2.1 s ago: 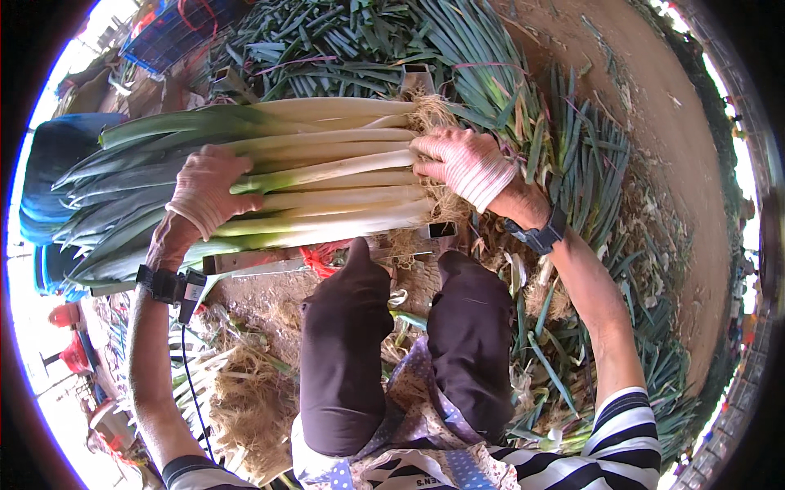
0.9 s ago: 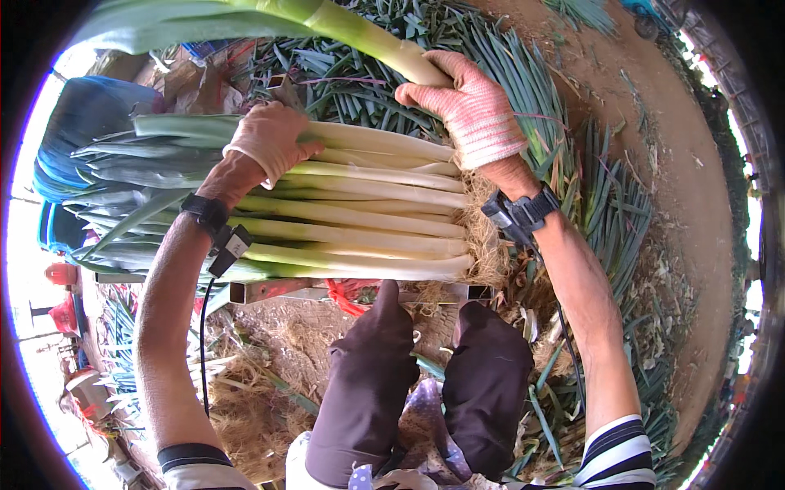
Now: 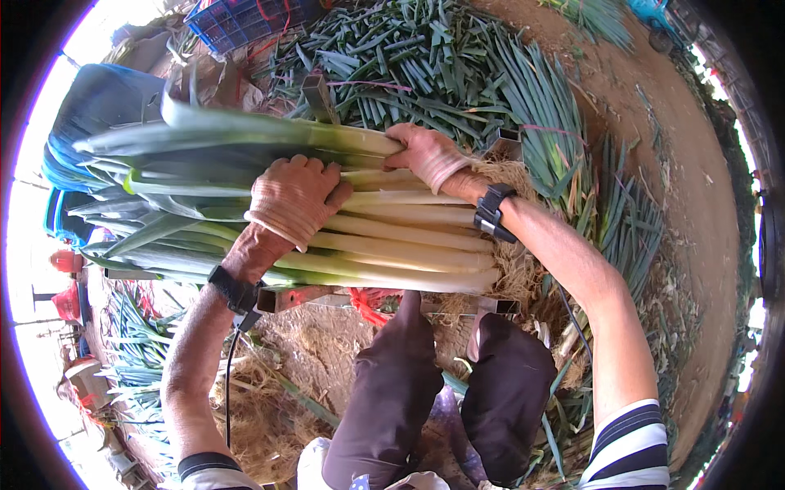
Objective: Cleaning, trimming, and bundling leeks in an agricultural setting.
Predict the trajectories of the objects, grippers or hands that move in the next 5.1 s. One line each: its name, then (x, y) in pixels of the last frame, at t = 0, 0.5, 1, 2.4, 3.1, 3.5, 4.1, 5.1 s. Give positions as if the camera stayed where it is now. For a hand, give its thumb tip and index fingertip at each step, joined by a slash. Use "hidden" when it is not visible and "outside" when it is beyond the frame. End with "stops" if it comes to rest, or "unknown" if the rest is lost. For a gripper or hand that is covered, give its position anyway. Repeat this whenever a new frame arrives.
thick leek with broad leaves: (316, 137) (322, 141) (331, 145) (320, 159) (320, 159) hidden hidden hidden
large leek with fanned leaves: hidden hidden hidden hidden hidden (613, 307) (587, 303) (608, 355)
left hand: (339, 194)/(327, 182) (342, 197)/(331, 179) (341, 180)/(326, 145) (223, 142)/(246, 125) (178, 127)/(169, 123) (240, 81)/(255, 62) (656, 333)/(650, 343) (643, 326)/(630, 332)
right hand: (386, 165)/(390, 140) (421, 178)/(429, 162) (422, 190)/(439, 177) (467, 180)/(468, 176) (484, 164)/(483, 156) (602, 345)/(599, 347) (552, 347)/(558, 349) (572, 412)/(563, 405)

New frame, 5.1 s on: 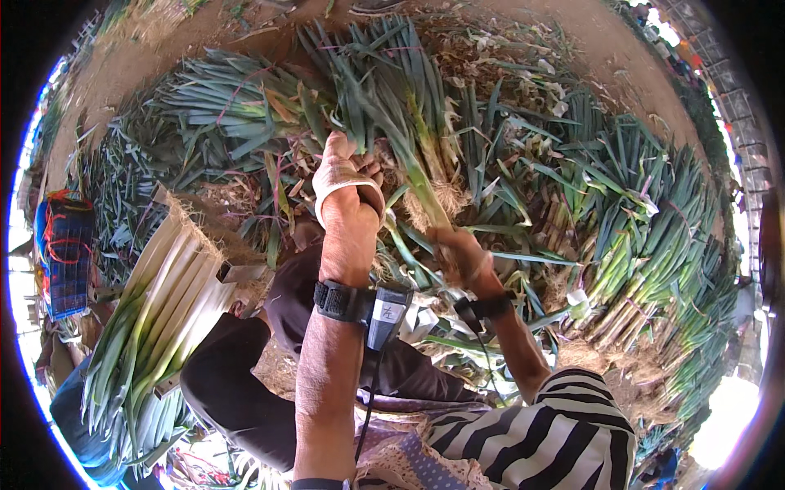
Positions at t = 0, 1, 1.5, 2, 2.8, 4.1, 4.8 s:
large leek with fanned leaves: (407, 165) (402, 144) (392, 169) (311, 151) (322, 170) (332, 166) (311, 188)
long outer leek leaf: hidden hidden (534, 165) (474, 266) hidden hidden hidden
left hand: (339, 130)/(360, 140) (386, 116)/(395, 107) (359, 119)/(390, 137) (270, 113)/(312, 111) (260, 122)/(303, 124) (357, 127)/(337, 119) (297, 146)/(302, 155)
right hand: (443, 239)/(436, 240) (431, 224)/(426, 192) (530, 224)/(509, 264) (549, 351)/(554, 340) (423, 282)/(434, 283) (400, 263)/(385, 262) (424, 316)/(420, 299)

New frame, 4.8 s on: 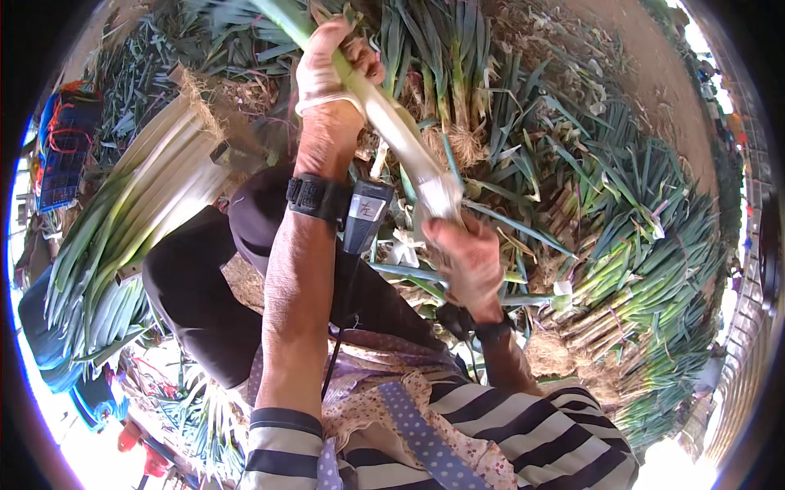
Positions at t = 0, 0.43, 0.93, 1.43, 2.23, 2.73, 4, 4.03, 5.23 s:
large leek with fanned leaves: (343, 71) (308, 59) (338, 50) (294, 59) (343, 54) (322, 66) (290, 73) (289, 73) (298, 85)
left hand: (344, 26)/(345, 37) (283, 16)/(313, 10) (344, 34)/(393, 10) (226, 28)/outside (321, 11)/(375, 27) (290, 11)/(332, 27) (235, 21)/(288, 26) (236, 20)/(289, 26) (265, 29)/(288, 44)
right hand: (421, 237)/(422, 215) (510, 285)/(522, 268) (418, 105)/(444, 83) (445, 133)/(440, 123) (464, 200)/(488, 169) (414, 228)/(433, 207) (388, 206)/(406, 125) (388, 207)/(403, 127) (399, 204)/(406, 143)

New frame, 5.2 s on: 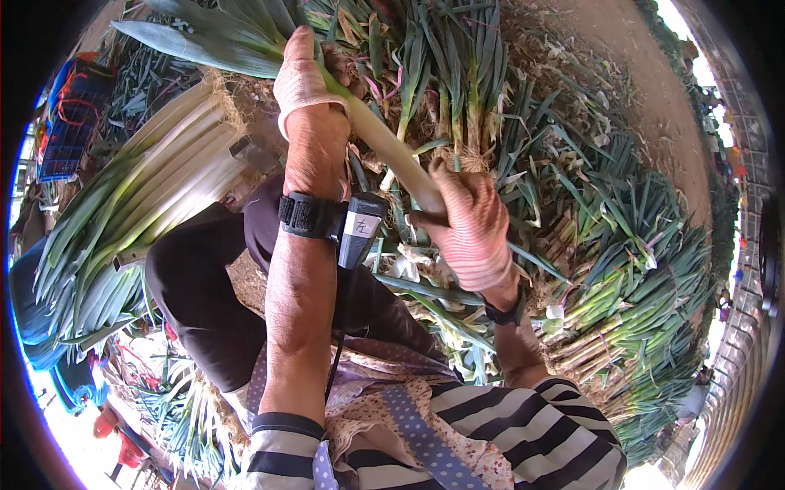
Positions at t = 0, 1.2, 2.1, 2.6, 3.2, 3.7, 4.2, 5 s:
large leek with fanned leaves: (334, 92) (298, 73) (231, 59) (58, 117) (113, 174) (123, 168) (124, 178) (142, 153)
left hand: (304, 29)/(324, 48) (271, 23)/(296, 29) (243, 20)/(255, 26) unknown
right hand: (417, 222)/(435, 164) (409, 203)/(427, 159) (423, 224)/(447, 156) (219, 90)/(215, 54) (208, 103)/(214, 96) (192, 120)/(197, 112) (197, 120)/(198, 113) (361, 90)/(360, 93)

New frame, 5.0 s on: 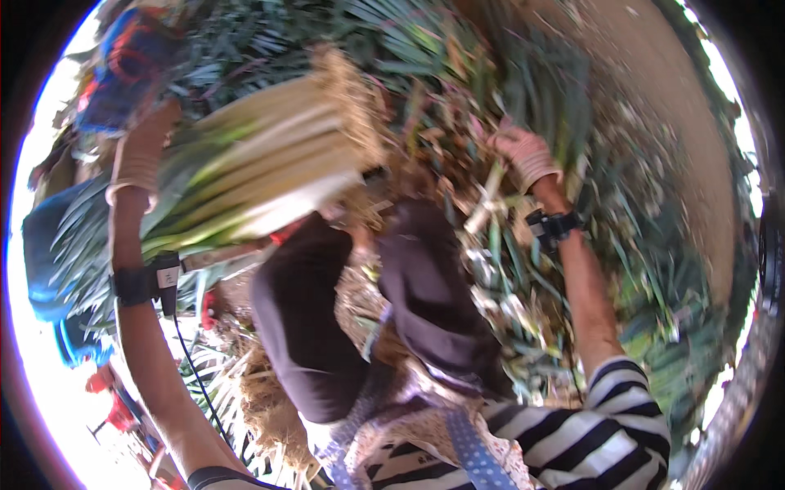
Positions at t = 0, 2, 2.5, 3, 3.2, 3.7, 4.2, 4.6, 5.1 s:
slender leek with curved white stem: hidden (643, 192) (674, 168) (576, 182) (592, 187) (581, 205) (586, 216) (552, 202) (546, 177)
left hand: (170, 121)/(173, 113) (643, 213)/(634, 187) (602, 174)/(599, 214) (607, 147)/(610, 162) (599, 133)/(600, 149) (604, 169)/(616, 202) (578, 124)/(602, 179) (535, 101)/(563, 139) (527, 86)/(548, 113)
right hand: (492, 141)/(487, 142) (607, 311)/(587, 314) (644, 274)/(617, 271) (566, 308)/(571, 296) (589, 294)/(609, 265) (553, 231)/(551, 211) (575, 261)/(550, 245) (563, 332)/(548, 331) (546, 405)/(537, 403)

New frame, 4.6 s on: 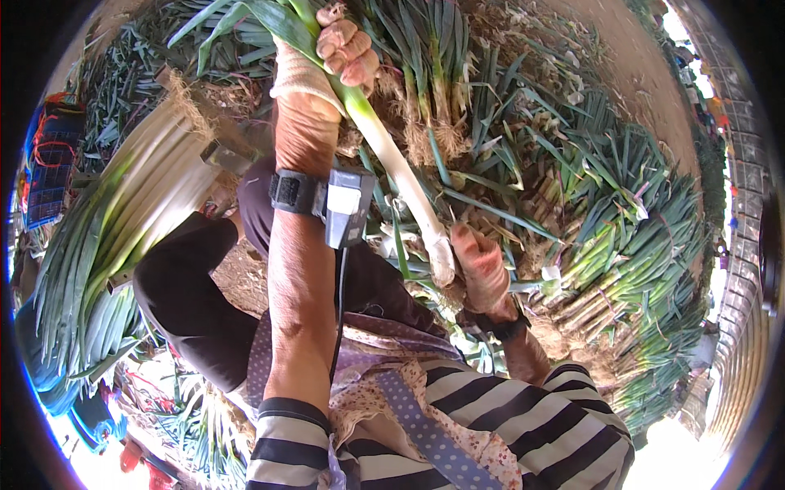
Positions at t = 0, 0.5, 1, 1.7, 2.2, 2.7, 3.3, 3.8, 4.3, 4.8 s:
slender leek with curved white stem: (351, 96) (358, 80) (343, 91) (379, 95) (405, 104) (338, 75) (372, 85) (396, 98) (383, 88) (360, 76)
left hand: (283, 22)/(326, 34) (297, 14)/(326, 24) (266, 10)/(303, 26) (332, 13)/(378, 35) (373, 25)/(409, 47) (296, 22)/(325, 38) (321, 7)/(361, 32) (340, 19)/(391, 40) (325, 14)/(373, 36) (315, 15)/(349, 34)
right hand: (449, 231)/(442, 237) (478, 323)/(470, 323) (462, 218)/(450, 204) (479, 234)/(448, 226) (492, 265)/(464, 258) (517, 315)/(513, 320) (449, 205)/(460, 204) (507, 250)/(464, 242) (538, 301)/(525, 318) (517, 265)/(526, 246)

